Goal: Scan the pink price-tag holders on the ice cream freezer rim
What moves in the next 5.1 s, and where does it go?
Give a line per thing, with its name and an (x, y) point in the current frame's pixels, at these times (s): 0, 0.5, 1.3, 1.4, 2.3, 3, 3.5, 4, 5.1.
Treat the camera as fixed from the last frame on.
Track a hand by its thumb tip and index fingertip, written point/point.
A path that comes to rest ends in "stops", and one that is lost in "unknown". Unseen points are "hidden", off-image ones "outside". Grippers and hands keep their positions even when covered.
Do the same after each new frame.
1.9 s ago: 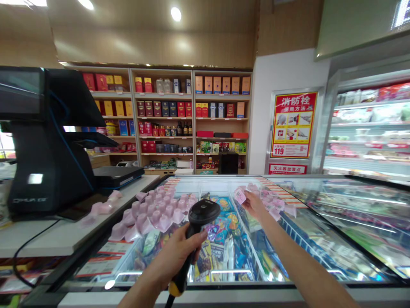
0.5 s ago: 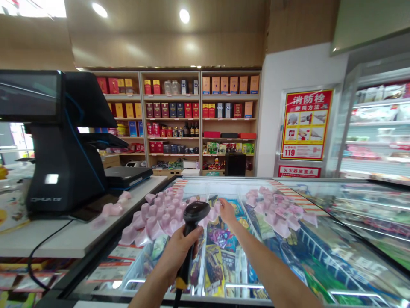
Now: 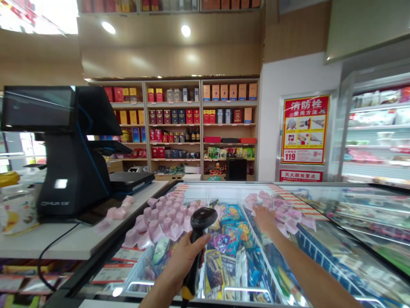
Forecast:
black and yellow barcode scanner: (199, 234) (201, 241) (209, 241) (208, 239) (201, 237) (209, 245) (201, 237) (203, 231) (214, 243)
small pink plastic cup: hidden hidden hidden hidden hidden (245, 205) (243, 209) (228, 213) hidden
left hand: (210, 233)/(204, 244) (213, 237)/(207, 247) (221, 244)/(214, 257) (219, 243)/(213, 256) (213, 239)/(207, 248) (221, 249)/(214, 256) (212, 237)/(206, 250) (214, 230)/(209, 242) (226, 247)/(219, 258)
right hand: (257, 216)/(253, 209) (248, 207)/(246, 205) (246, 205)/(246, 202) (246, 205)/(246, 202) (257, 214)/(256, 208) (248, 202)/(247, 200) (245, 206)/(243, 202) (230, 209)/(228, 205) (253, 207)/(251, 207)

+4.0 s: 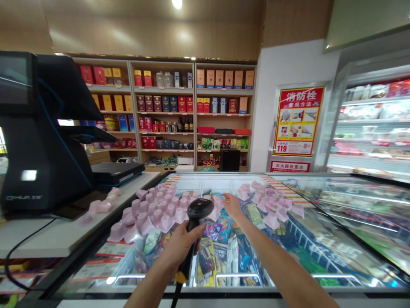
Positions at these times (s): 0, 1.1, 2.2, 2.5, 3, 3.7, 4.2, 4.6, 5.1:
black and yellow barcode scanner: (195, 223) (206, 236) (210, 229) (218, 233) (208, 236) (192, 226) (193, 226) (195, 226) (201, 231)
small pink plastic cup: hidden hidden (274, 205) (279, 212) (244, 206) (238, 201) (227, 204) stops
left hand: (207, 222)/(201, 234) (219, 240)/(211, 251) (222, 230)/(216, 240) (232, 236)/(224, 246) (222, 237)/(214, 251) (204, 224)/(199, 239) (203, 225)/(196, 240) (208, 227)/(200, 239) (215, 232)/(208, 245)
right hand: (223, 199)/(221, 195) (246, 197)/(244, 197) (272, 208)/(271, 200) (281, 218)/(277, 205) (250, 211)/(247, 199) (239, 204)/(236, 193) (234, 197)/(231, 193) (253, 198)/(249, 196) (243, 190)/(240, 189)

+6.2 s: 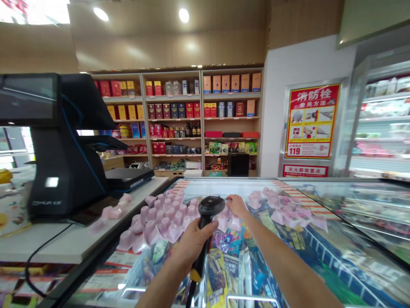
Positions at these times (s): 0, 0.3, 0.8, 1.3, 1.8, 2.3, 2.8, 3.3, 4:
black and yellow barcode scanner: (206, 222) (204, 223) (208, 233) (194, 242) (185, 243) (200, 230) (208, 235) (195, 237) (182, 225)
small pink plastic cup: (254, 203) (249, 200) (248, 201) (231, 221) hidden hidden hidden hidden hidden
small pink plastic cup: hidden hidden hidden (257, 201) (257, 201) (250, 198) (245, 196) (232, 199) (215, 206)
left hand: (218, 221)/(212, 232) (214, 223)/(209, 235) (221, 233)/(215, 245) (208, 243)/(202, 257) (198, 241)/(191, 259) (211, 230)/(207, 240) (220, 236)/(214, 248) (207, 237)/(201, 250) (192, 224)/(187, 238)
right hand: (229, 202)/(225, 201) (248, 197)/(247, 192) (251, 194)/(248, 192) (233, 205)/(230, 200) (211, 231)/(207, 224) (254, 199)/(246, 198) (249, 193)/(245, 196) (237, 193)/(232, 198) (219, 201)/(220, 198)

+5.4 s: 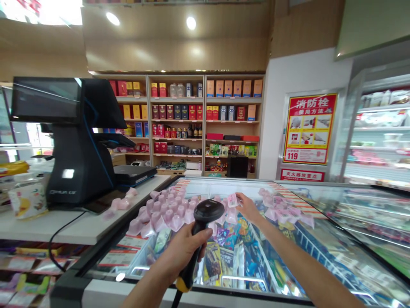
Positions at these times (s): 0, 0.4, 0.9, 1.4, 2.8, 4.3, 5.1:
black and yellow barcode scanner: (201, 227) (193, 229) (203, 227) (207, 228) (213, 226) (214, 228) (210, 225)
small pink plastic cup: (232, 200) (228, 221) hidden hidden hidden hidden hidden
small pink plastic cup: hidden hidden hidden (247, 200) (242, 214) hidden hidden
small pink plastic cup: hidden hidden hidden hidden (279, 208) (241, 200) hidden
left hand: (213, 229)/(207, 239) (204, 230)/(197, 244) (214, 228)/(207, 241) (219, 229)/(212, 240) (224, 227)/(217, 241) (224, 230)/(218, 245) (220, 225)/(215, 238)
right hand: (236, 206)/(232, 196) (232, 226)/(224, 218) (259, 209)/(257, 203) (251, 196)/(245, 194) (276, 211)/(281, 202) (245, 206)/(243, 191) (266, 212)/(263, 202)

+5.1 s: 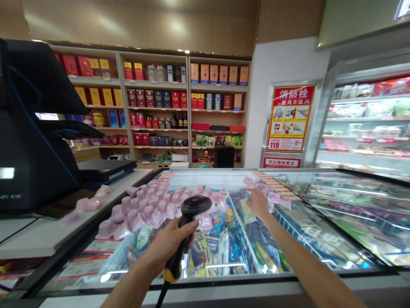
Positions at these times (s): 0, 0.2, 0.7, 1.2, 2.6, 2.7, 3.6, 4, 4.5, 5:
black and yellow barcode scanner: (189, 222) (189, 223) (185, 229) (180, 228) (184, 225) (186, 225) (179, 216) (186, 220) (188, 229) (183, 226)
small pink plastic cup: (274, 198) (270, 200) (261, 207) (224, 201) (222, 204) (223, 206) hidden hidden hidden hidden
small pink plastic cup: hidden hidden hidden hidden (261, 198) (261, 198) (261, 198) (259, 198) (226, 191) (237, 200)
left hand: (199, 220)/(194, 234) (201, 224)/(194, 238) (198, 227)/(190, 241) (191, 232)/(185, 244) (194, 224)/(188, 238) (197, 222)/(192, 234) (189, 215)/(184, 228) (197, 220)/(191, 233) (201, 230)/(193, 245) (195, 224)/(189, 238)
right hand: (248, 200)/(246, 191) (265, 204)/(264, 201) (264, 196)/(262, 198) (232, 189)/(232, 191) (226, 202)/(227, 193) (227, 201)/(228, 193) (221, 185)/(219, 186) (260, 198)/(259, 194) (231, 189)/(226, 188) (238, 195)/(239, 190)

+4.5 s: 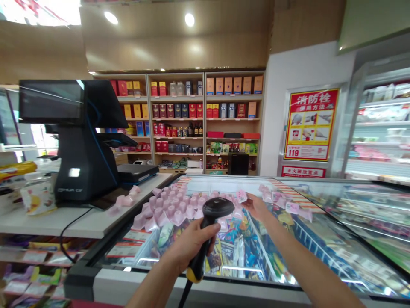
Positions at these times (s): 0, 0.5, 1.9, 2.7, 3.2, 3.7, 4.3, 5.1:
black and yellow barcode scanner: (210, 223) (206, 220) (205, 223) (215, 214) (209, 212) (210, 215) (207, 217) (209, 210)
small pink plastic cup: (242, 196) (253, 206) hidden hidden hidden hidden hidden hidden
small pink plastic cup: (292, 208) (292, 208) (258, 200) (244, 200) hidden hidden hidden hidden
small pink plastic cup: (306, 215) (306, 215) (306, 215) (306, 215) (306, 215) (282, 209) (255, 202) (251, 202)
left hand: (221, 225)/(214, 237) (215, 220)/(210, 231) (215, 223)/(209, 232) (223, 214)/(220, 224) (218, 212)/(215, 221) (220, 214)/(215, 225) (216, 218)/(214, 228) (218, 209)/(215, 221)
right hand: (247, 194)/(241, 194) (254, 202)/(254, 197) (258, 200)/(260, 200) (247, 204)/(249, 204) (255, 206)/(255, 204) unknown

